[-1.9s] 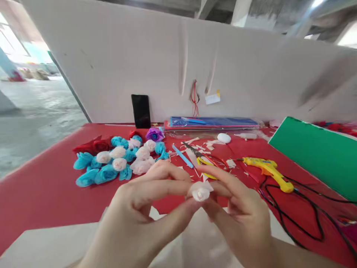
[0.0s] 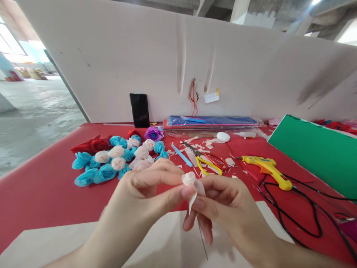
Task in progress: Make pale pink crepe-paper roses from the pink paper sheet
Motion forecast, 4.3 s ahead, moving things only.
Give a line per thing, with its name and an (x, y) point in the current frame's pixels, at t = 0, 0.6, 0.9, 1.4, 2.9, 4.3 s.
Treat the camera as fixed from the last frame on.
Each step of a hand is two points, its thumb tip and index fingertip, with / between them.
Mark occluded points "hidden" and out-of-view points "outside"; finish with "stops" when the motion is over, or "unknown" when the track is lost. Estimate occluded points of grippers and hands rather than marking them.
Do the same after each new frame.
pale pink paper rosebud on wire stem: (191, 182) (189, 183) (189, 183) (184, 189) (181, 190) (178, 201)
left hand: (194, 183)/(199, 212) (191, 186)/(195, 210) (192, 186)/(194, 213) (188, 191)/(190, 201) (186, 188)/(197, 185) (183, 203)/(207, 194)
right hand: (180, 213)/(185, 205) (178, 202)/(179, 206) (180, 197)/(181, 209) (188, 199)/(188, 217) (188, 200)/(197, 231) (183, 211)/(191, 234)

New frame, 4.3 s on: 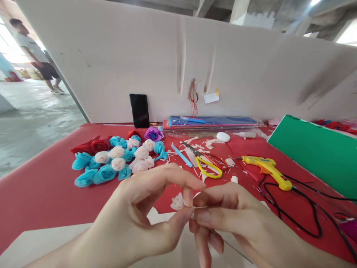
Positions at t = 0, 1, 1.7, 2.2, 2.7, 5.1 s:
pale pink paper rosebud on wire stem: (178, 202) (179, 192) (180, 195) (178, 197) (187, 186) (194, 198)
left hand: (183, 203)/(207, 194) (193, 194)/(203, 178) (193, 202)/(207, 188) (187, 194)/(200, 189) (196, 189)/(199, 179) (185, 223)/(189, 229)
right hand: (183, 211)/(192, 234) (190, 204)/(198, 234) (189, 207)/(177, 214) (198, 203)/(185, 217) (185, 193)/(184, 226) (178, 222)/(164, 228)

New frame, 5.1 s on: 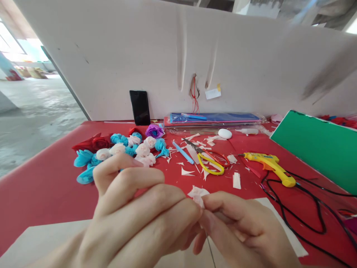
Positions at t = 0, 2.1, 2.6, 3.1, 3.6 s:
pale pink paper rosebud on wire stem: (197, 195) (195, 200) (194, 202) (195, 189) (201, 189)
right hand: (181, 220)/(167, 225) (193, 210)/(188, 237) (196, 211)/(185, 229) (194, 199)/(185, 221) (189, 194)/(173, 216)

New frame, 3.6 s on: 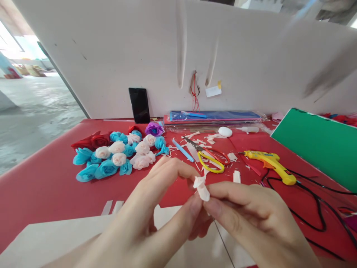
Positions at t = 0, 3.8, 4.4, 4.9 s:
pale pink paper rosebud on wire stem: (201, 187) (193, 194) (191, 187) (187, 194)
left hand: (202, 189)/(202, 198) (176, 199)/(198, 176) (180, 189)/(192, 175) (172, 190)/(196, 181)
right hand: (189, 192)/(172, 214) (200, 202)/(191, 226) (187, 204)/(171, 220) (197, 209)/(187, 225)

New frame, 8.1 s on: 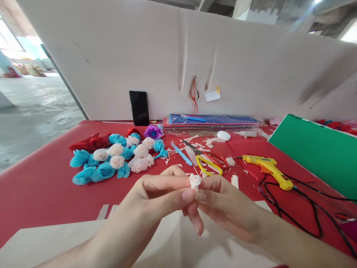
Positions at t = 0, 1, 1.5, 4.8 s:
pale pink paper rosebud on wire stem: (195, 182) (195, 186) (197, 194) (187, 207)
left hand: (197, 184)/(203, 228) (202, 191)/(202, 218) (198, 182)/(204, 190) (203, 207)/(204, 203)
right hand: (191, 190)/(190, 224) (188, 200)/(174, 214) (189, 208)/(183, 229) unknown

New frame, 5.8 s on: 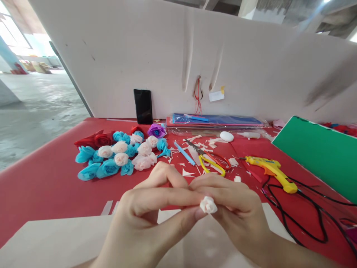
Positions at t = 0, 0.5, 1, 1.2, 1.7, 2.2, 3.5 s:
pale pink paper rosebud on wire stem: (208, 205) (210, 209) (203, 180) (200, 178) (201, 180) (206, 176) outside
pale pink crepe-paper petal: (132, 208) (132, 208) (132, 208) (132, 208) (132, 208) (132, 208) (140, 198)
left hand: (206, 203)/(221, 208) (209, 204)/(224, 213) (200, 185)/(207, 204) (197, 183)/(205, 207) (197, 184)/(203, 198) (166, 168)/(178, 174) (141, 191)/(136, 194)
right hand: (201, 205)/(184, 208) (205, 198)/(192, 208) (194, 188)/(183, 217) (190, 188)/(178, 221) (195, 186)/(188, 202) (199, 187)/(197, 212) outside/(188, 266)

